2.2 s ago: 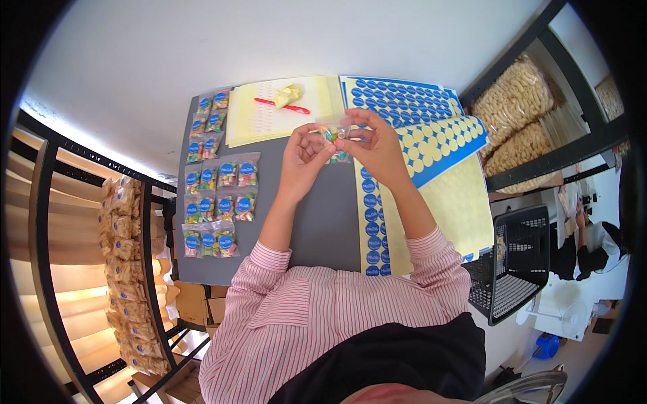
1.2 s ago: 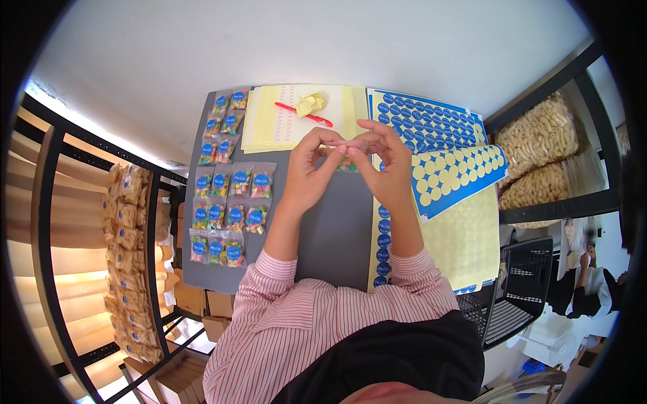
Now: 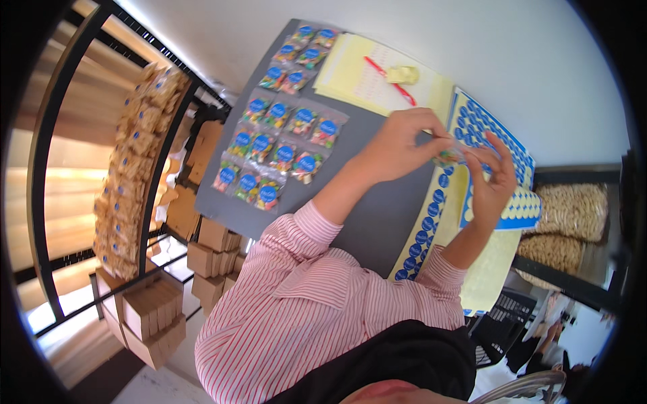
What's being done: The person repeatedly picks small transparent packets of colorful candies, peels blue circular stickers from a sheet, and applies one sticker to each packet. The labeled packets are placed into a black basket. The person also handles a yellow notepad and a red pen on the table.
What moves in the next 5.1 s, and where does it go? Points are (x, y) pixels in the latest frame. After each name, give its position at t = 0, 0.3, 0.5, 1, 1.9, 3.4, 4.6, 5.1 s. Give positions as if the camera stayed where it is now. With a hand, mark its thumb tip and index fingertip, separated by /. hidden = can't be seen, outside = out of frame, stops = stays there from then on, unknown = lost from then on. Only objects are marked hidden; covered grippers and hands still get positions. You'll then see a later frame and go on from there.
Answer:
small clear packet of colorful candies: (450, 156) (435, 146) (434, 148) (436, 152) (439, 162) stops
blue round sticker: hidden hidden hidden (480, 111) (471, 111) (469, 104) (474, 101) (477, 101)
left hand: (446, 141)/(443, 140) (432, 127)/(434, 131) (435, 125)/(440, 126) (434, 134)/(440, 145) (440, 152)/(445, 150) (440, 158)/(444, 155) stops
right hand: (465, 153)/(477, 135) (457, 146)/(463, 129) (456, 139)/(466, 120) (496, 120)/(499, 112) (466, 110)/(467, 107) (470, 101)/(471, 103) (478, 98)/(480, 100) (482, 98)/(482, 98)

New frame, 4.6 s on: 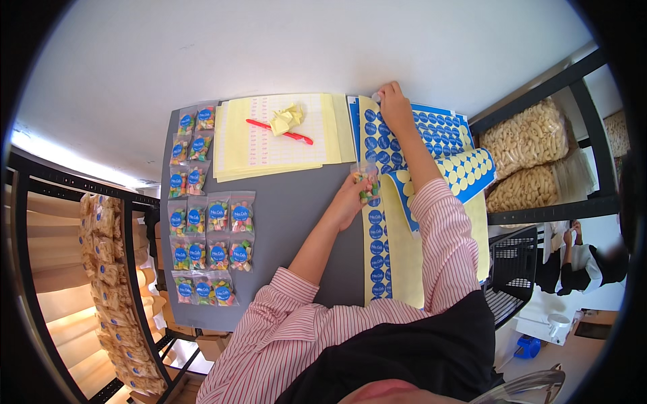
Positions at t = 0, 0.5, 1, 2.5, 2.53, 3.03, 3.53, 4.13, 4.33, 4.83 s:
small clear packet of colorful candies: (368, 184) (369, 184) (362, 177) (292, 195) (294, 193) (318, 177) (343, 183) (347, 186) stops
blue round sticker: (376, 97) (378, 97) (392, 135) (343, 195) (346, 195) (368, 176) (360, 182) (349, 187) stops
left hand: (367, 179)/(371, 172) (367, 179)/(371, 173) (358, 160)/(360, 156) (334, 189)/(298, 165) (337, 191)/(301, 168) (332, 171)/(321, 154) (330, 165)/(347, 152) (329, 163)/(350, 153) stops
right hand: (379, 92)/(383, 93) (382, 91)/(383, 90) (398, 137)/(400, 120) (361, 206)/(380, 190) (355, 209)/(372, 193) (378, 177)/(386, 172) (372, 179)/(374, 173) (361, 182)/(363, 177) stops

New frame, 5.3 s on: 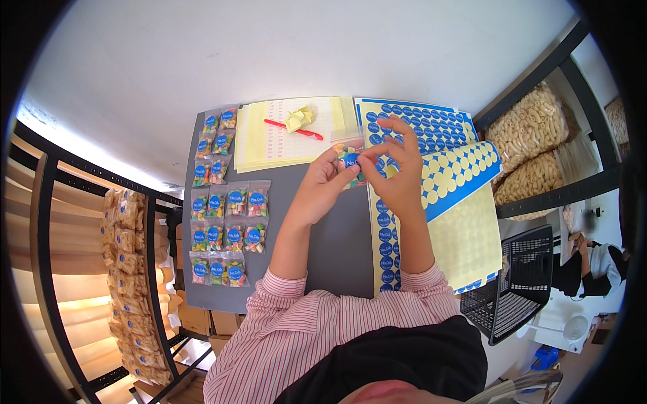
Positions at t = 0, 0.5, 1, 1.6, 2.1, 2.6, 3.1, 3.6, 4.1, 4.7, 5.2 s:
small clear packet of colorful candies: (350, 165) (358, 161) (359, 165) (307, 195) (286, 198) (258, 269) stops
small clear packet of colorful candies: hidden hidden hidden hidden hidden hidden hidden hidden hidden (477, 266) (464, 273)
blue round sticker: (351, 161) (361, 164) (361, 170) (309, 198) (287, 199) (259, 270) stops
left hand: (356, 166)/(361, 144) (360, 172)/(364, 149) (363, 177)/(369, 151) (299, 215)/(276, 184) (205, 250)/(186, 235) (163, 303)/(152, 292) (175, 283)/(167, 273) (361, 248)/(361, 245) (345, 251)/(336, 245) (324, 255)/(313, 250) (331, 249)/(316, 247)
right hand: (363, 159)/(368, 156) (353, 163)/(364, 134) (366, 148)/(371, 134) (316, 177)/(314, 169) (292, 184)/(291, 179) (264, 255)/(264, 252) (264, 257)/(266, 252) (449, 239)/(454, 239) (499, 279)/(505, 276) (470, 271)/(477, 263) (465, 273)/(468, 272)

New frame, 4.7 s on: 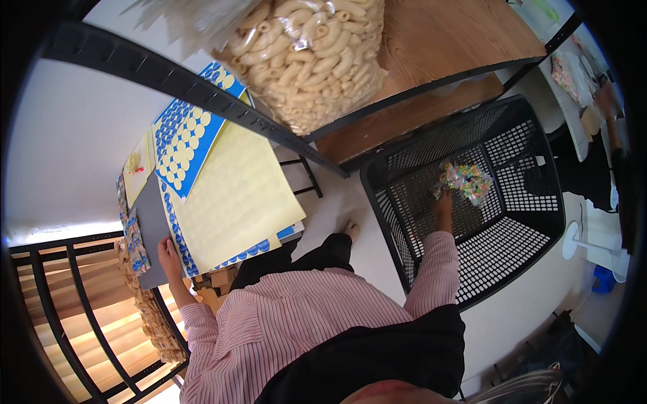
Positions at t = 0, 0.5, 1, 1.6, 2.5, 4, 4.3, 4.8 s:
small clear packet of colorful candies: (441, 189) (423, 203) (492, 198) (126, 191) (114, 204) (167, 166) (171, 163) (172, 163)
left hand: (168, 241)/(168, 238) (168, 235)/(168, 236) (150, 205)/(147, 199) (111, 208)/(111, 197) (113, 200)/(114, 199) (160, 164)/(166, 156) (162, 162)/(172, 152) (161, 163)/(175, 151)
right hand: (432, 198)/(441, 185) (423, 204)/(429, 200) (500, 198)/(497, 191) (118, 182)/(121, 179) (110, 199)/(111, 195) (154, 115)/(153, 107) (178, 113)/(179, 108) (181, 111)/(182, 107)

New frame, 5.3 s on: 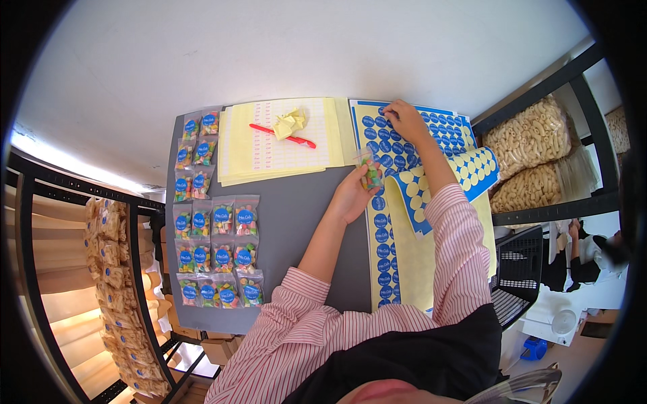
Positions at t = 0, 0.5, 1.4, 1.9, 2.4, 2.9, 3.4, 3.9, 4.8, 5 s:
small clear packet of colorful candies: (371, 172) (371, 173) (372, 175) (372, 175) (372, 175) (373, 176) (374, 177) (374, 177) (372, 169) (351, 160)
blue round sticker: (392, 112) (392, 111) (388, 108) (389, 106) (389, 103) (389, 103) (390, 101) (392, 100) (407, 115) (421, 130)
left hand: (364, 164)/(371, 158) (367, 166)/(373, 161) (369, 167)/(375, 162) (369, 168)/(376, 164) (369, 168)/(376, 164) (369, 169)/(377, 165) (370, 170)/(378, 166) (370, 170)/(380, 166) (372, 166)/(376, 158) (354, 154)/(356, 147)
right hand: (386, 114)/(386, 113) (387, 111)/(387, 112) (386, 106)/(387, 106) (388, 105)/(390, 104) (391, 102)/(392, 101) (391, 99)/(394, 98) (394, 98)/(396, 97) (398, 96)/(399, 96) (406, 112)/(406, 109) (427, 128)/(426, 126)

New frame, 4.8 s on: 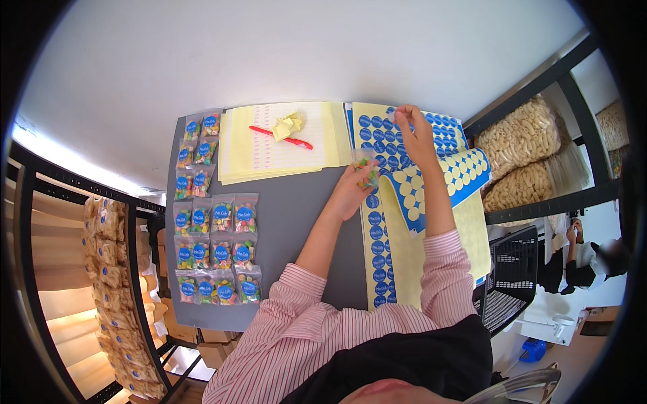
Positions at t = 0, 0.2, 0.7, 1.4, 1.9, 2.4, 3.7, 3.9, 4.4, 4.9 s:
small clear packet of colorful candies: (366, 170) (346, 160) (346, 185) (314, 176) (311, 165) (325, 161) (340, 169) (341, 170) (349, 165) (320, 207)
blue round sticker: (398, 117) (410, 129) (368, 224) (357, 194) (354, 173) (360, 163) (343, 173) (344, 173) (349, 169) (321, 210)
left hand: (366, 166)/(369, 159) (349, 154)/(350, 148) (365, 203)/(354, 192) (343, 195)/(324, 177) (338, 174)/(324, 158) (327, 155)/(330, 145) (348, 180)/(349, 158) (342, 176)/(348, 157) (347, 171)/(353, 153) (319, 217)/(298, 184)
right hand: (398, 114)/(398, 111) (416, 127)/(416, 125) (369, 226)/(401, 166) (387, 165)/(409, 146) (364, 176)/(366, 169) (370, 166)/(374, 159) (355, 169)/(356, 163) (355, 172)/(358, 163) (356, 172)/(360, 156) (323, 202)/(315, 155)

